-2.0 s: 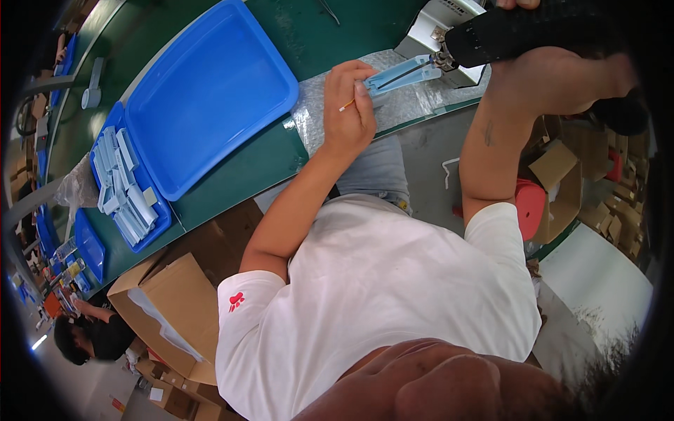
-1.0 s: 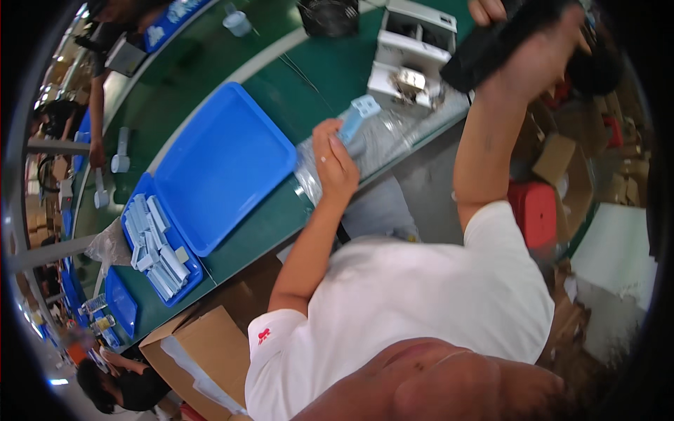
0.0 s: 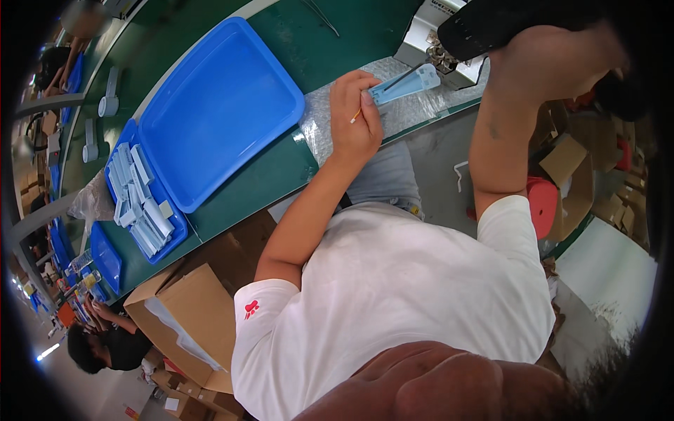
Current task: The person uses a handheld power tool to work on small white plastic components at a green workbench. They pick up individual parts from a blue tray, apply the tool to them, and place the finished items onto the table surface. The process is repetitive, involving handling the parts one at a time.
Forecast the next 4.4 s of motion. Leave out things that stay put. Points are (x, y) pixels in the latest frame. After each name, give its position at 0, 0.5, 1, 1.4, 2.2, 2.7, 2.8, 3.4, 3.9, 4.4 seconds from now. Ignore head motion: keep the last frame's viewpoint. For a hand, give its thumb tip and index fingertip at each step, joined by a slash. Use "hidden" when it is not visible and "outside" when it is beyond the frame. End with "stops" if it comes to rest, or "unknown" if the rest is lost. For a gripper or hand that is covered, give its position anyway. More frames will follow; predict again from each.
black electric screwdriver: (505, 21) (487, 21) (485, 23) (482, 26) (490, 47) outside (573, 38) (555, 13) (547, 24) outside
light blue plastic housing: (400, 86) (399, 86) (401, 87) (401, 88) (402, 92) (394, 74) (387, 65) outside outside outside
light blue plastic housing: (110, 97) (110, 97) (110, 97) (110, 97) (110, 97) (110, 97) (110, 97) (110, 97) (122, 70) (87, 81)
left hand: (364, 91)/(373, 83) (364, 91)/(373, 83) (367, 93)/(376, 84) (365, 91)/(374, 84) (366, 93)/(375, 86) (364, 85)/(368, 77) (357, 82)/(362, 70) outside (122, 80)/(118, 81) (123, 68)/(113, 70)

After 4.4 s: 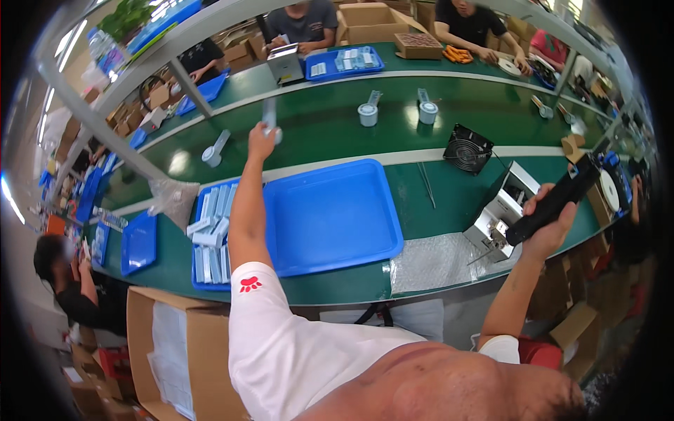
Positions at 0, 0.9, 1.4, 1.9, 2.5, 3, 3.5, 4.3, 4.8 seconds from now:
black electric screwdriver: (555, 200) (546, 229) (549, 218) (519, 212) (523, 217) (548, 223) (544, 235) (518, 232) (543, 237)
light blue plastic housing: (271, 119) (434, 222) (463, 240) (467, 244) (464, 246) (459, 239) (464, 250) (465, 252) (462, 248)
left hand: (275, 129)/(266, 122) (412, 223)/(415, 223) (441, 244)/(448, 239) (444, 245)/(451, 242) (443, 248)/(449, 244) (438, 242)/(446, 237) (443, 245)/(451, 244) (445, 246)/(452, 246) (443, 243)/(450, 240)
right hand: (574, 204)/(567, 169) (603, 184)/(595, 170) (602, 210)/(570, 190) (578, 210)/(534, 184) (583, 228)/(544, 191) (610, 197)/(593, 171) (598, 222)/(571, 195) (577, 238)/(545, 196) (602, 234)/(581, 195)

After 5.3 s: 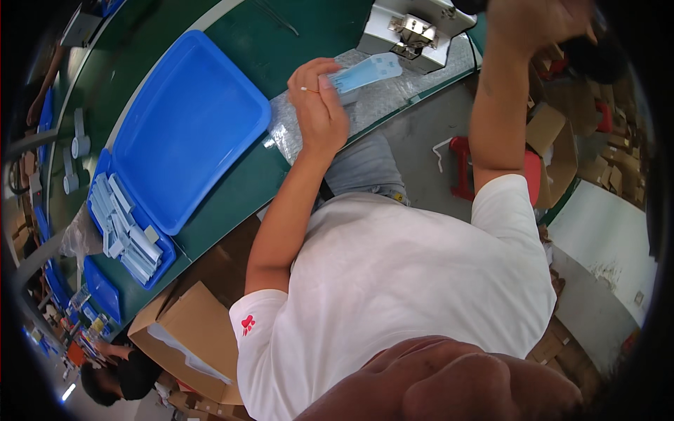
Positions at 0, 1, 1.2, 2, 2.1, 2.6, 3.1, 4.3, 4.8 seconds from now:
black electric screwdriver: (471, 5) (459, 11) (456, 14) (563, 36) (532, 8) outside outside outside outside
light blue plastic housing: (361, 76) (369, 71) (370, 72) outside outside (151, 18) stops
light blue plastic housing: (80, 138) (80, 138) (80, 138) (80, 138) (80, 138) (71, 129) (111, 86) (355, 80) (341, 79)
left hand: (323, 78)/(335, 68) (330, 75)/(342, 69) (332, 75)/(342, 70) (203, 6)/(211, 10) (161, 10)/(166, 14) (80, 131)/(71, 130) (103, 112)/(110, 99) (316, 95)/(319, 96) (307, 93)/(308, 81)

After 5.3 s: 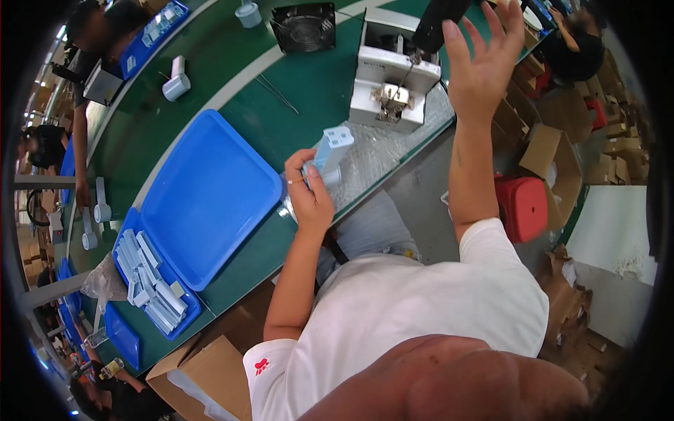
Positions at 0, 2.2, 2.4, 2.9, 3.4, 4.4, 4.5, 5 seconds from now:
black electric screwdriver: (440, 18) (491, 3) (491, 3) (491, 3) (491, 3) (525, 7) (542, 5) (512, 18)
light blue plastic housing: (330, 154) (332, 169) (337, 167) (331, 169) (336, 171) (338, 170) (337, 170) (334, 159)
left hand: (310, 166)/(310, 154) (309, 170)/(317, 159) (306, 172)/(312, 160) (301, 173)/(307, 160) (304, 172)/(312, 162) (315, 173)/(322, 162) (314, 175)/(321, 163) (308, 169)/(316, 158)
right hand: (445, 20)/(510, 0) outside unknown

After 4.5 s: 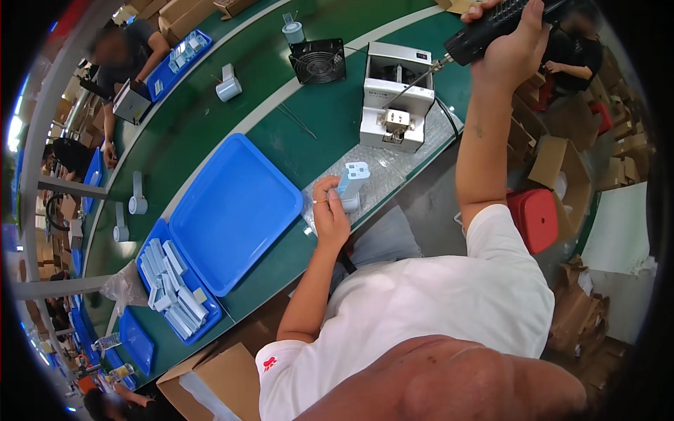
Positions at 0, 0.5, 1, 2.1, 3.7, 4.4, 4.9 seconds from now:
black electric screwdriver: (490, 26) (457, 48) (411, 81) (278, 136) (474, 16) outside (461, 5)
light blue plastic housing: (351, 184) (345, 177) (350, 158) (368, 157) (353, 165) stops
left hand: (332, 192)/(338, 182) (327, 186)/(333, 177) (334, 172)/(338, 164) (343, 173)/(349, 163) (336, 176)/(342, 164) stops
right hand: (542, 7)/outside outside outside outside/(347, 30) (565, 3)/outside outside outside

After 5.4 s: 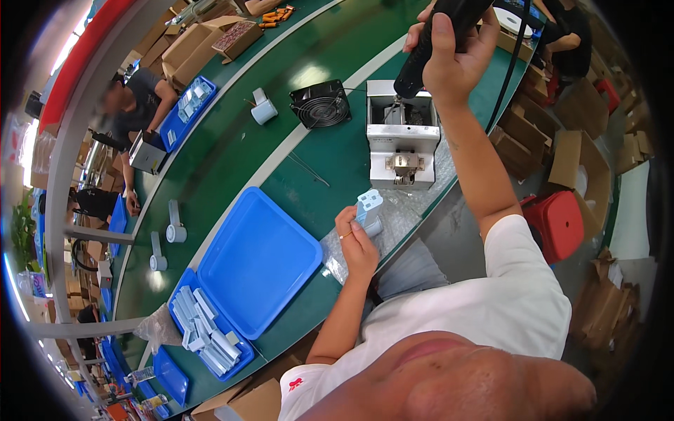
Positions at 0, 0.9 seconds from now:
right hand: (440, 16)/outside (455, 33)/(473, 2)

